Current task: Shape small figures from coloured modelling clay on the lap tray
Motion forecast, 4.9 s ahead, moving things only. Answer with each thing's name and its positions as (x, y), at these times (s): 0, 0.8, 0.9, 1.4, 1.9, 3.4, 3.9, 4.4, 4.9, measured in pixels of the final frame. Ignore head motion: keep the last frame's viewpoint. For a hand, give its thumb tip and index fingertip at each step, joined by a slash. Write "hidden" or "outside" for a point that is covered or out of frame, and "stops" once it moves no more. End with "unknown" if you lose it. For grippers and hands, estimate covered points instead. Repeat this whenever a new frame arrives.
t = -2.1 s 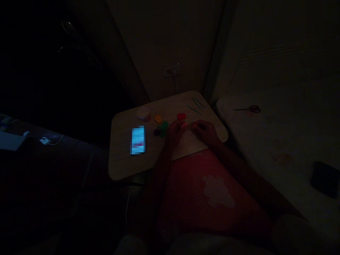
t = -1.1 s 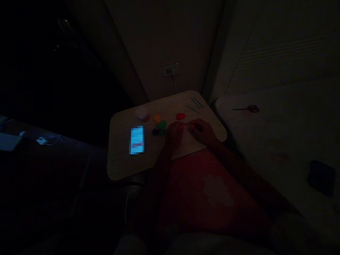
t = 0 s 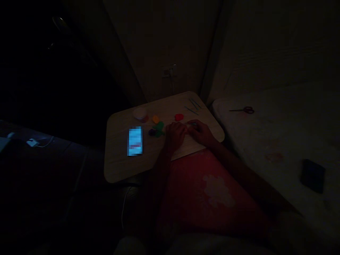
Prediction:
left hand: (187, 130)/(188, 131) (187, 133)/(184, 134) (187, 132)/(183, 134) (180, 126)/(184, 120) (184, 130)/(184, 130) (184, 130)/(184, 132) (181, 128)/(183, 128) (182, 127)/(183, 126) (184, 130)/(185, 135)
right hand: (188, 130)/(187, 124) (189, 129)/(186, 126) (189, 129)/(186, 126) (188, 129)/(186, 129) (188, 129)/(186, 130) (188, 130)/(186, 131) (188, 130)/(187, 133) (188, 129)/(186, 132) (185, 136)/(184, 128)

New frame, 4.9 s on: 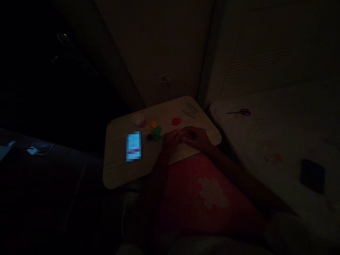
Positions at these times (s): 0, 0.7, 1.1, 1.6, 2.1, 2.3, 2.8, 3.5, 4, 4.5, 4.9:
left hand: (182, 133)/(183, 139) (184, 134)/(185, 134) (181, 131)/(183, 130) (181, 133)/(183, 134) (182, 133)/(182, 133) (181, 133)/(182, 137) (181, 132)/(183, 130) (177, 129)/(181, 127) (183, 135)/(180, 136) (180, 131)/(181, 131) (180, 130)/(182, 130)
right hand: (182, 140)/(182, 132) (183, 136)/(184, 133) (186, 134)/(185, 134) stops

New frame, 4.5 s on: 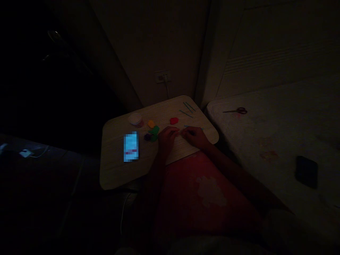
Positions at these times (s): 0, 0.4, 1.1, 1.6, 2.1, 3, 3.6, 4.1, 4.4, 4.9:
left hand: (177, 131)/(179, 131) (178, 130)/(179, 129) (183, 135)/(184, 133) stops

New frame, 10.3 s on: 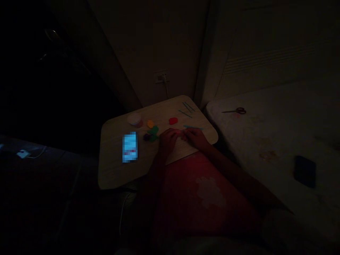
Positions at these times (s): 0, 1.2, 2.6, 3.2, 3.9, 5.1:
left hand: (179, 133)/(181, 133) (176, 132)/(181, 132) (173, 130)/(177, 127) (176, 132)/(177, 135) (176, 130)/(178, 129) (175, 130)/(178, 127)

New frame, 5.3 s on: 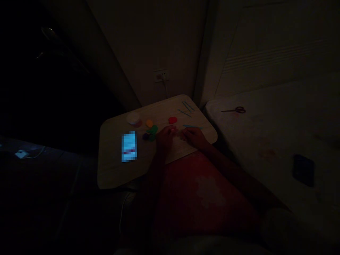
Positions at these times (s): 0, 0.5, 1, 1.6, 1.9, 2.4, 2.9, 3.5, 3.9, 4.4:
small piece of red clay: (174, 131) (175, 132) (174, 131) (174, 132) (174, 131) (173, 133) (173, 131) (178, 133) (183, 133) (181, 132)
left hand: (174, 129)/(176, 127) (175, 131)/(176, 133) (174, 130)/(176, 128) (176, 131)/(176, 132) (173, 130)/(177, 128) (176, 132)/(176, 135) (173, 129)/(175, 125) (177, 132)/(180, 128) (179, 133)/(182, 130) (182, 134)/(182, 134)
right hand: (182, 130)/(183, 138) (182, 130)/(183, 138) (182, 130)/(182, 138) (182, 131)/(182, 137) (182, 131)/(182, 137) (182, 130)/(183, 138) (182, 130)/(182, 137) (179, 137)/(177, 132) (181, 133)/(180, 135) (182, 133)/(181, 138)

